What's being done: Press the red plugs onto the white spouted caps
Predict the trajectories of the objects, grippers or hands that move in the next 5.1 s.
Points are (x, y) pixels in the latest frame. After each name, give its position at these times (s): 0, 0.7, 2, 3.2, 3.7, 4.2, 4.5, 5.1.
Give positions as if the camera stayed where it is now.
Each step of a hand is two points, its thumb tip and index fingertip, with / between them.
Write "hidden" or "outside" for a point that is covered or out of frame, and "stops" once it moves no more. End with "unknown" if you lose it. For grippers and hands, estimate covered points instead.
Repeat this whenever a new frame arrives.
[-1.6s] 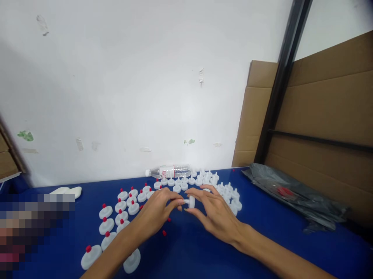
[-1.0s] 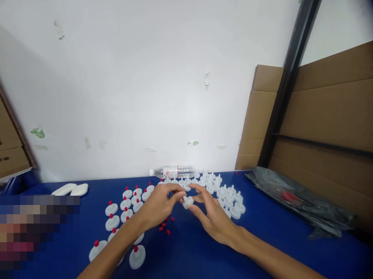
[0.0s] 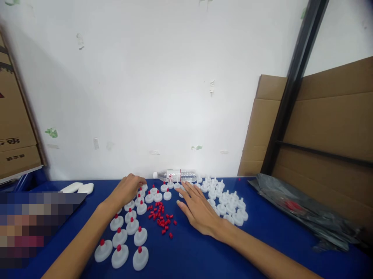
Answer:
white spouted cap: (182, 193) (182, 205) (180, 205) (180, 205) (181, 205) (183, 202) (181, 202) (182, 207)
left hand: (143, 183)/(147, 185) (146, 207)/(150, 208) (115, 213)/(114, 216) unknown
right hand: (180, 204)/(176, 191) (183, 206)/(176, 204) (182, 207)/(176, 209) (182, 208)/(177, 210) (182, 208)/(177, 210) (184, 205)/(181, 206) (181, 208)/(176, 206) (181, 213)/(180, 203)

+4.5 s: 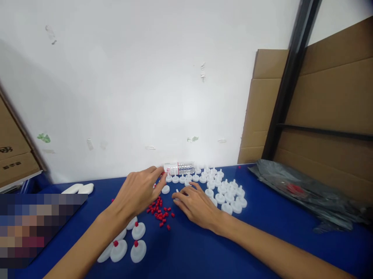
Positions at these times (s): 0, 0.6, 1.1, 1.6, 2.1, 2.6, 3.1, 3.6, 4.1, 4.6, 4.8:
white spouted cap: (177, 195) (179, 200) (177, 203) (176, 203) (176, 201) (176, 199) (178, 196) (178, 198) (173, 200) (172, 188) (172, 188)
small red plug: hidden hidden hidden hidden hidden hidden hidden hidden (172, 195) (172, 183) (172, 183)
left hand: (164, 175)/(162, 177) (161, 185)/(165, 186) (160, 184)/(165, 182) (162, 185)/(167, 188) (169, 187)/(170, 192) (171, 194)/(178, 197) (170, 193)/(175, 198) (173, 194)/(174, 206) (162, 183)/(161, 193) (152, 185)/(151, 195) (151, 185)/(149, 196)
right hand: (176, 201)/(172, 199) (178, 205)/(176, 196) (175, 209)/(180, 204) (175, 209)/(181, 207) (176, 206)/(180, 206) (178, 204)/(180, 204) (179, 202)/(178, 204) (180, 203)/(178, 205) (178, 204)/(175, 201) (177, 205)/(171, 197) (178, 202)/(172, 196)

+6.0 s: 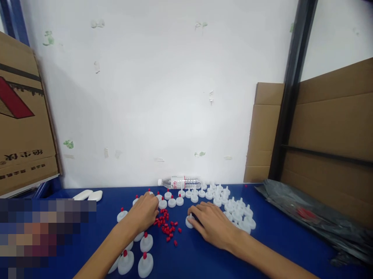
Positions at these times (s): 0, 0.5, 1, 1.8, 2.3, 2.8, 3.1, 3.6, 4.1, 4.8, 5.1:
white spouted cap: (189, 222) (188, 222) (189, 220) (189, 219) (192, 211) (193, 215) (192, 215) (179, 198) (181, 197) hidden hidden
white spouted cap: hidden hidden hidden hidden (182, 193) (182, 193) (182, 193) (182, 193) (182, 193) (183, 193) (188, 201)
left hand: (154, 208)/(155, 213) (176, 201)/(180, 203) (186, 212)/(192, 215) (182, 214)/(185, 220) (184, 209)/(183, 217) (186, 211)/(181, 227) (185, 211)/(182, 224) (172, 196)/(175, 198) (182, 197)/(184, 201) (184, 188)/(183, 190) (188, 192)/(187, 196)
right hand: (191, 219)/(190, 218) (187, 231)/(186, 219) (188, 226)/(184, 217) (186, 226)/(185, 218) (189, 218)/(186, 204) (192, 218)/(187, 205) (191, 220)/(184, 206) (195, 218)/(187, 200) (199, 214)/(195, 210) (196, 212)/(193, 211) (192, 213)/(195, 191)

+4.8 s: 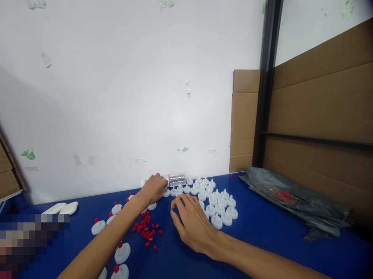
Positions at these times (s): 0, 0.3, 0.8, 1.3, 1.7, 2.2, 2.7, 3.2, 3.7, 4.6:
white spouted cap: (166, 193) (168, 202) (173, 215) (174, 217) (171, 221) (171, 219) (172, 220) (172, 221) (169, 228) (162, 198)
small red plug: hidden hidden hidden hidden hidden (162, 216) (163, 221) hidden hidden (162, 193)
left hand: (166, 187)/(166, 190) (166, 193)/(166, 197) (160, 225)/(162, 225) (159, 218)/(162, 219) (162, 217)/(168, 222) (163, 218)/(166, 217) (164, 216)/(162, 230) (165, 216)/(159, 233) (157, 200)/(154, 213) (159, 223)/(158, 226)
right hand: (175, 213)/(171, 212) (169, 215)/(173, 191) (167, 219)/(170, 217) (167, 222)/(171, 220) (164, 230)/(170, 222) (162, 229)/(171, 225) (163, 229)/(168, 223) (163, 229)/(167, 218) (169, 221)/(175, 226) (170, 221)/(168, 204)

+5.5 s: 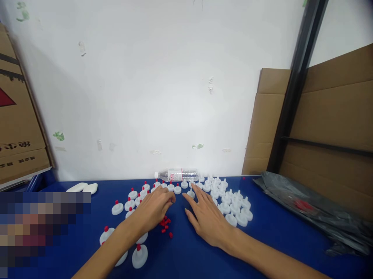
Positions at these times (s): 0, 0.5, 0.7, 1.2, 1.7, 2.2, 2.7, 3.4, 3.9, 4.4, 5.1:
white spouted cap: (191, 195) (183, 201) (182, 210) (183, 206) (185, 207) (188, 208) (184, 212) (177, 199) stops
white spouted cap: hidden hidden hidden (185, 185) (185, 185) (185, 185) (185, 185) (185, 185) (185, 185) (185, 185) (190, 201)
left hand: (169, 201)/(174, 204) (172, 197)/(178, 199) (174, 197)/(181, 200) (175, 201)/(181, 205) (180, 201)/(183, 199) (182, 204)/(180, 216) (181, 199)/(180, 209) (164, 201)/(163, 206) (164, 207)/(163, 210) (165, 195)/(167, 198) (173, 193)/(180, 192)
right hand: (189, 211)/(184, 194) (184, 215)/(179, 201) (182, 218)/(175, 210) (186, 213)/(178, 212) (188, 212)/(180, 203) (192, 213)/(182, 208) (183, 218)/(179, 213) (185, 214)/(182, 210) (185, 213)/(180, 208) (187, 195)/(183, 189) (188, 207)/(185, 203)

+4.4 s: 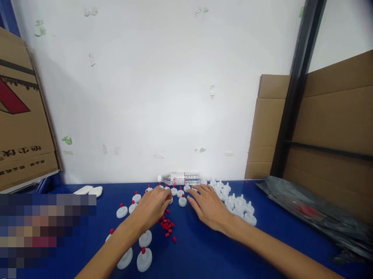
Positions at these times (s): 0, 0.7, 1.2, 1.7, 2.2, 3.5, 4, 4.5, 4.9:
white spouted cap: (187, 188) (193, 204) (193, 214) (194, 210) (191, 218) (191, 218) (193, 210) (185, 201) (185, 201)
small red plug: hidden hidden (187, 210) hidden hidden hidden (194, 204) (186, 195) (186, 195)
left hand: (168, 198)/(170, 201) (176, 196)/(183, 196) (182, 208)/(188, 212) (184, 206)/(187, 211) (182, 213)/(181, 226) (185, 211)/(186, 217) (177, 246)/(177, 236) (176, 238)/(177, 241) (173, 215)/(175, 217)
right hand: (189, 198)/(186, 192) (191, 210)/(188, 207) (192, 219)/(190, 218) (195, 216)/(193, 215) (195, 222)/(195, 228) (187, 225)/(192, 223) (194, 212)/(200, 221) (194, 215)/(193, 215) (190, 215)/(188, 201)

